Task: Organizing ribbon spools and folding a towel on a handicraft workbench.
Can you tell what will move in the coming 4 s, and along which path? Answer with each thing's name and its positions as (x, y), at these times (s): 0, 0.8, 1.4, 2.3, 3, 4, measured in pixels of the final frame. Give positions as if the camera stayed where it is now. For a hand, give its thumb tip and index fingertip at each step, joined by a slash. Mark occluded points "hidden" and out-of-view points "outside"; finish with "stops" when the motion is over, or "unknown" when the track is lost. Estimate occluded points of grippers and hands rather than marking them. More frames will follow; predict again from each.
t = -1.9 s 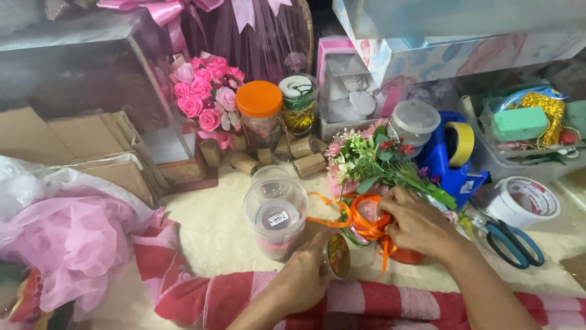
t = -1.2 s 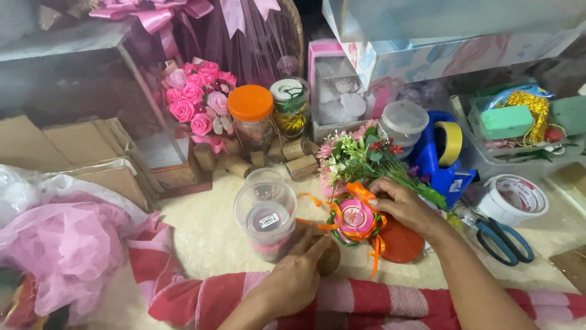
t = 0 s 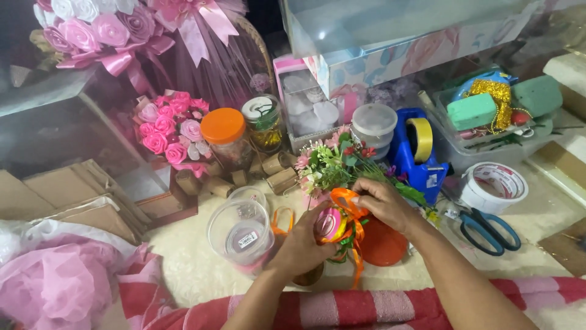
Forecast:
orange ribbon spool: (348, 202) (349, 236) (352, 230) (352, 216) (371, 216) (301, 229)
pink ribbon spool: (330, 225) (323, 217) (318, 215) (314, 215) (319, 237) (319, 237)
left hand: (335, 246)/(330, 202) (327, 237)/(318, 191) (322, 234)/(313, 192) (323, 236)/(306, 197) (357, 242)/(335, 191) (289, 229)/(297, 217)
right hand: (355, 199)/(358, 204) (352, 233)/(338, 223) (344, 200)/(340, 208) (366, 219)/(364, 216) (386, 212)/(375, 198) (313, 227)/(299, 215)

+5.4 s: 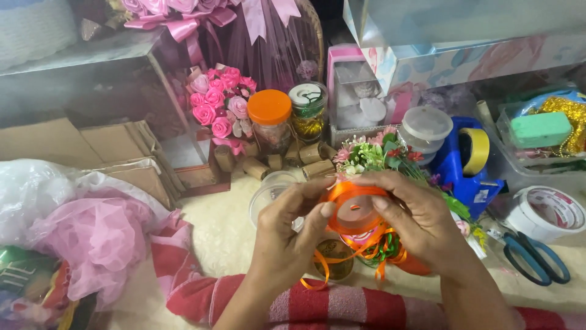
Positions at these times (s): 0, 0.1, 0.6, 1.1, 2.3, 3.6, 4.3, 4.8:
orange ribbon spool: (356, 209) (357, 214) (364, 210) (366, 207) (357, 187) (349, 203) (344, 215) (328, 191)
left hand: (331, 206)/(332, 186) (325, 203)/(329, 181) (338, 210)/(347, 193) (333, 214)/(342, 194) (331, 209)/(327, 190) (328, 204)/(329, 193) (328, 210)/(343, 196) (311, 192)/(310, 171)
right hand: (375, 198)/(354, 181) (376, 204)/(353, 187) (385, 206)/(358, 185) (389, 199)/(368, 179) (375, 185)/(371, 153) (368, 202)/(359, 197) (356, 212)/(345, 207) (345, 196)/(338, 193)

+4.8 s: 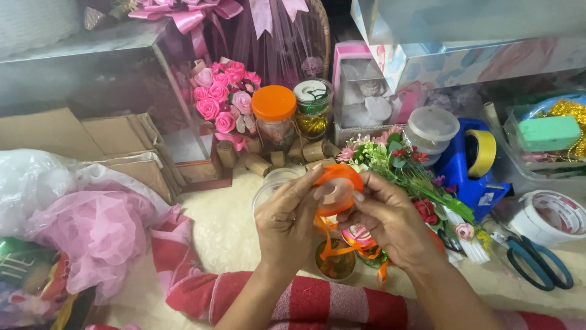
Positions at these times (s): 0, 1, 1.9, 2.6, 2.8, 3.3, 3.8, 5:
orange ribbon spool: (336, 190) (345, 210) (345, 197) (343, 193) (336, 199) (343, 198) (312, 180) (339, 196)
left hand: (319, 190)/(319, 169) (331, 201)/(340, 178) (324, 199)/(326, 169) (316, 198)/(324, 169) (315, 197)/(328, 172) (322, 201)/(328, 171) (284, 182)/(278, 152) (312, 199)/(320, 169)
right hand: (352, 196)/(345, 193) (361, 203)/(351, 204) (368, 196)/(362, 191) (362, 197)/(355, 195) (349, 208)/(340, 189) (361, 196)/(352, 197) (331, 226)/(334, 239) (358, 206)/(344, 190)

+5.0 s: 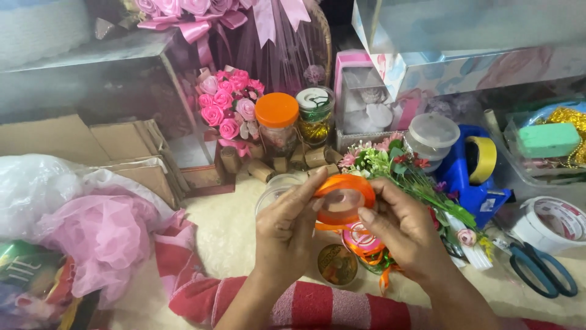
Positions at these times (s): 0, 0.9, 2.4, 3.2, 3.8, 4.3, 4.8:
orange ribbon spool: (342, 200) (355, 204) (352, 205) (362, 186) (345, 216) (344, 212) (332, 200)
left hand: (316, 203)/(323, 173) (328, 204)/(333, 178) (320, 198)/(337, 183) (326, 210)/(323, 171) (320, 218)/(339, 191) (324, 211)/(338, 182) (311, 199)/(315, 174)
right hand: (360, 210)/(347, 194) (371, 207)/(362, 197) (369, 204)/(356, 201) (383, 192)/(371, 185) (356, 224)/(348, 195) (357, 210)/(348, 207) (347, 206)/(331, 193)

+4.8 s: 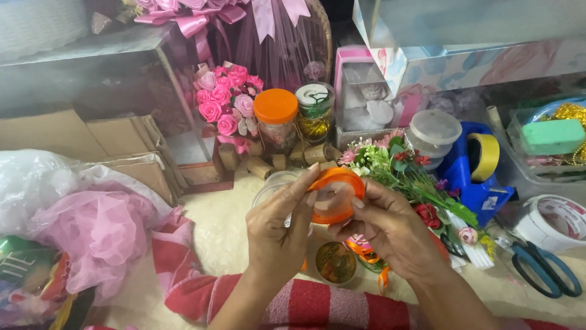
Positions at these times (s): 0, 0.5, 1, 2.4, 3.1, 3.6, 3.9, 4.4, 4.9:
orange ribbon spool: (333, 196) (343, 224) (333, 202) (355, 253) (363, 261) (383, 281) (392, 300) (396, 303) (399, 310)
left hand: (311, 195)/(316, 169) (333, 217)/(354, 196) (318, 193)/(329, 171) (354, 244)/(359, 222) (355, 254)/(365, 228) (360, 251)/(384, 239) (372, 282)/(393, 254) (355, 279)/(395, 270) (384, 294)/(400, 268)
right hand: (349, 203)/(332, 190) (359, 218)/(347, 205) (349, 197)/(337, 195) (361, 249)/(358, 244) (363, 256)/(358, 231) (377, 256)/(351, 240) (377, 276)/(360, 259) (381, 283)/(374, 280) (376, 292)/(352, 281)

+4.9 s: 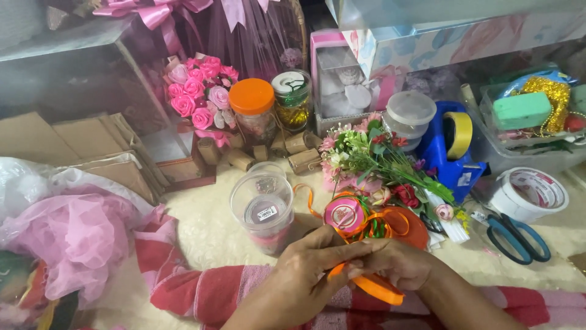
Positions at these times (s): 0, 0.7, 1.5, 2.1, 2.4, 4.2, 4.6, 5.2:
orange ribbon spool: (375, 285) (382, 290) (358, 257) (371, 277) (390, 279) (371, 251) (361, 251) (365, 252)
left hand: (356, 270)/(371, 244) (367, 285)/(385, 264) (342, 247)/(354, 233) (361, 262)/(376, 247) (380, 261)/(399, 247) (355, 240)/(375, 226) (345, 238)/(366, 226) (361, 244)/(368, 228)
right hand: (356, 271)/(334, 263) (358, 284)/(340, 272) (365, 247)/(358, 234) (390, 259)/(382, 257) (412, 260)/(404, 256) (118, 288)/(164, 223) (243, 165)/(255, 149) (263, 172)/(268, 175)

